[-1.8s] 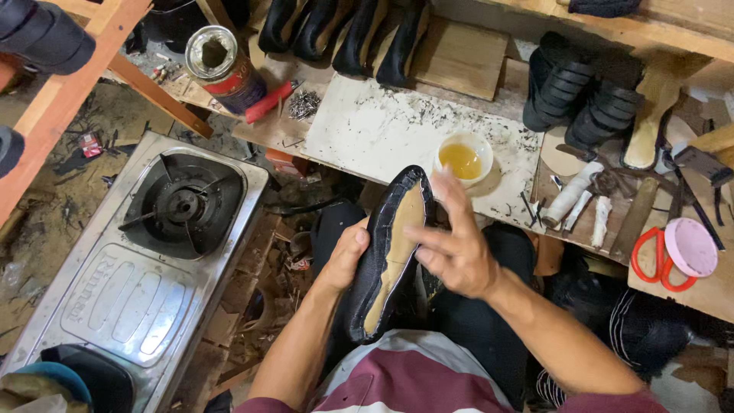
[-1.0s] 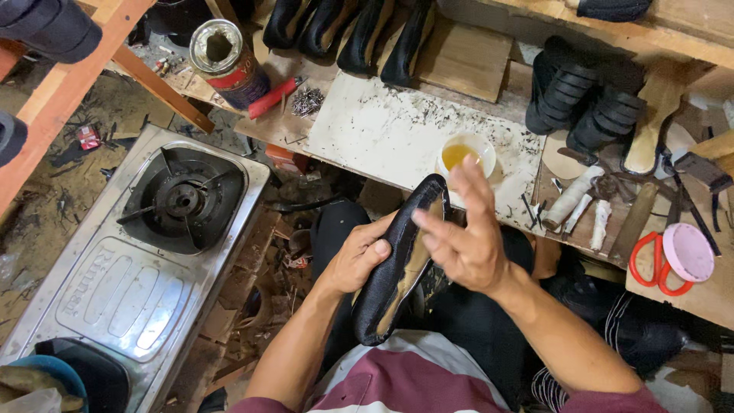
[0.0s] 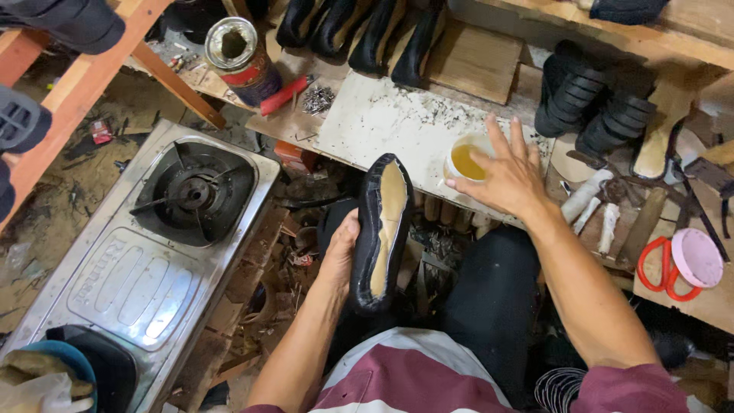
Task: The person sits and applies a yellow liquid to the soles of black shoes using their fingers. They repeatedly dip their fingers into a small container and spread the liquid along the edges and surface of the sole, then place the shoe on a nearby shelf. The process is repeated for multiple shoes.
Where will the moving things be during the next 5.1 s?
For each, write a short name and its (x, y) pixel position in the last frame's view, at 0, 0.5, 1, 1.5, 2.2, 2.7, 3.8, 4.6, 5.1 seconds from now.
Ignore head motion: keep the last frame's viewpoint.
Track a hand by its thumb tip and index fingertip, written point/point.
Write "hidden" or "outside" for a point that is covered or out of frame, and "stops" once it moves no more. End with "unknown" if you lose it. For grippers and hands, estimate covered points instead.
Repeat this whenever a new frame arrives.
black shoe on a wooden last: (382, 233) (401, 242) (405, 234) (404, 218) (401, 201) (628, 133) outside stops
left hand: (351, 221)/(378, 207) (369, 229)/(402, 209) (376, 217)/(405, 200) (379, 203)/(397, 186) (383, 202)/(374, 170) (413, 220)/(423, 189) (371, 238)/(379, 224) stops
right hand: (454, 185)/(472, 163) (463, 204)/(437, 198) (433, 239)/(421, 212) (416, 294)/(404, 268) (410, 295)/(450, 227) (582, 238)/(669, 204) (712, 91)/outside outside outside

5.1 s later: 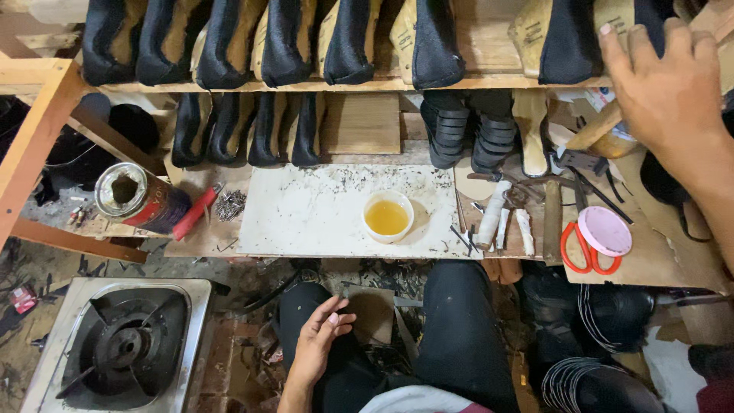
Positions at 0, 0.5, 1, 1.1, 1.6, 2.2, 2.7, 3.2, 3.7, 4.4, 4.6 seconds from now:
black shoe on a wooden last: hidden hidden hidden hidden hidden outside (350, 297) (339, 307) (335, 328) (358, 330) (364, 331)
right hand: (632, 78)/(624, 46) (551, 77)/(526, 46) (561, 69)/(542, 38) (561, 76)/(538, 39) (499, 303)/(482, 270) (479, 312)/(472, 289) (380, 285)/(378, 246) (376, 347)/(360, 320) (378, 240)/(386, 204) (392, 236)/(398, 237) (389, 287)/(370, 271)

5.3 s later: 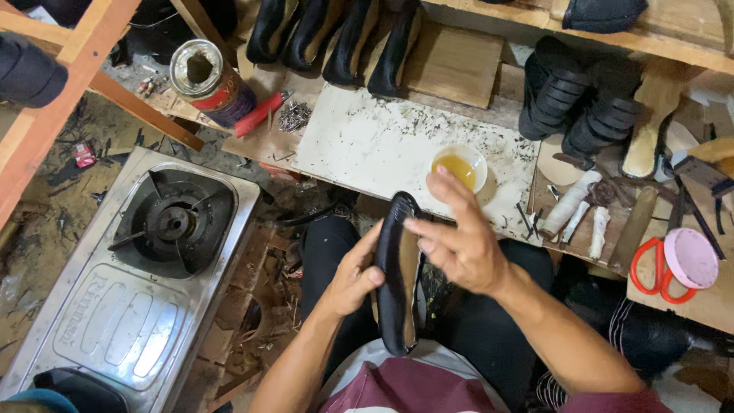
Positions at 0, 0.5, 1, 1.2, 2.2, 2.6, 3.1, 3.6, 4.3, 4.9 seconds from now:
black shoe on a wooden last: (398, 275) (380, 266) (403, 271) (402, 274) (403, 278) (400, 278) (372, 260) (391, 270) (395, 274) (377, 253)
left hand: (379, 274)/(386, 219) (354, 263)/(362, 213) (382, 278)/(395, 217) (386, 279)/(396, 217) (386, 271)/(402, 216) (382, 263)/(397, 215) (344, 238)/(369, 222) (371, 262)/(388, 220) (379, 255)/(400, 221) (340, 254)/(378, 229)
right hand: (422, 241)/(410, 228) (440, 208)/(456, 183) (418, 258)/(409, 221) (421, 247)/(410, 213) (425, 242)/(415, 225) (410, 265)/(398, 250) (432, 203)/(447, 168) (419, 264)/(407, 241) (412, 274)/(399, 264) (437, 198)/(448, 177)

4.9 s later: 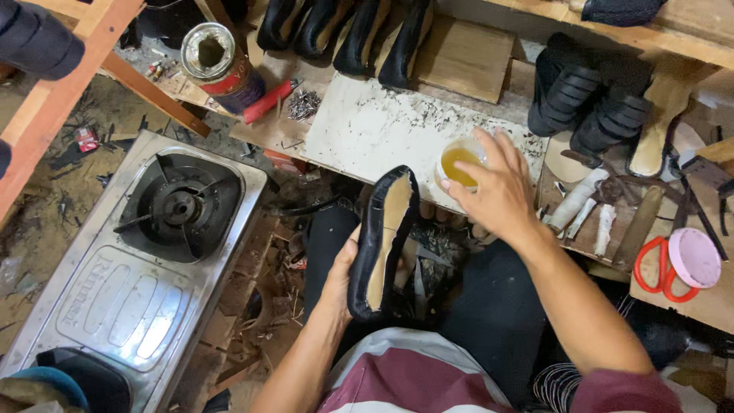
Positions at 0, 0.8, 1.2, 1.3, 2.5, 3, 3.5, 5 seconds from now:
black shoe on a wooden last: (383, 243) (411, 235) (417, 237) (417, 237) (399, 226) (392, 223) (409, 214) (410, 229)
left hand: (347, 242)/(383, 219) (382, 244)/(402, 205) (390, 243)/(407, 206) (390, 243)/(408, 206) (369, 228)/(390, 198) (363, 223)/(380, 195) (385, 214)/(400, 187) (387, 215)/(409, 198)
right hand: (444, 190)/(455, 170) (411, 281)/(401, 245) (429, 260)/(416, 237) (428, 258)/(415, 234) (442, 239)/(436, 224) (463, 170)/(474, 175) (410, 287)/(394, 265) (407, 305)/(391, 286)

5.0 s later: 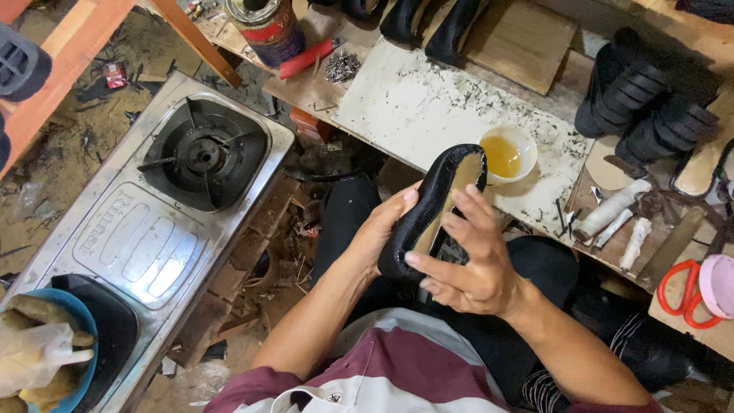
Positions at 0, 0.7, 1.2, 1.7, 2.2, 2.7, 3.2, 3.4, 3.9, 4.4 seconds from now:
black shoe on a wooden last: (432, 211) (430, 202) (434, 209) (367, 213) (389, 232) (406, 239) stops
left hand: (412, 193)/(436, 180) (411, 205)/(418, 170) (407, 212)/(418, 172) (330, 184)/(404, 182) (364, 213)/(403, 188) (386, 223)/(420, 191) (391, 227)/(426, 195) (390, 225)/(424, 195) (394, 237)/(419, 199) (388, 229)/(421, 199)
right hand: (422, 286)/(409, 264) (431, 292)/(416, 271) (461, 261)/(452, 226) (463, 243)/(500, 181) (485, 168)/(501, 169) (475, 203)/(466, 176) (467, 202)/(464, 179) (459, 208)/(455, 186) (475, 206)/(472, 186) (476, 200)/(477, 182)

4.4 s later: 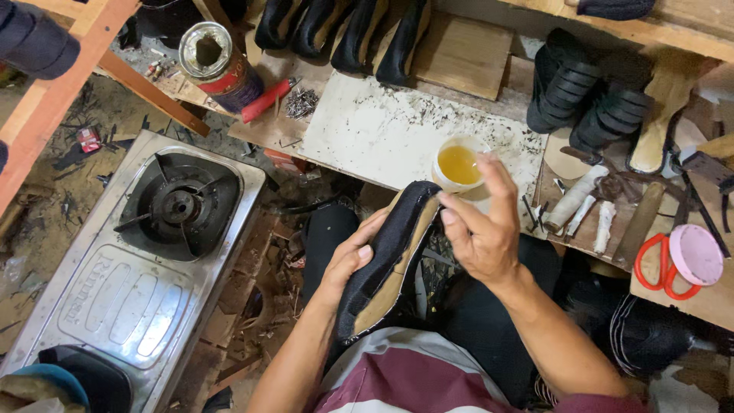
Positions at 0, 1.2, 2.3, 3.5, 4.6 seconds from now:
black shoe on a wooden last: (389, 260) (383, 249) (393, 249) (386, 237) (380, 237)
left hand: (365, 252)/(394, 217) (358, 239)/(377, 200) (369, 243)/(384, 204) (362, 242)/(368, 198) (354, 237)/(366, 201)
right hand: (444, 210)/(442, 192) (461, 185)/(460, 190) (412, 264)/(399, 250) (422, 256)/(415, 237) (432, 225)/(428, 210)

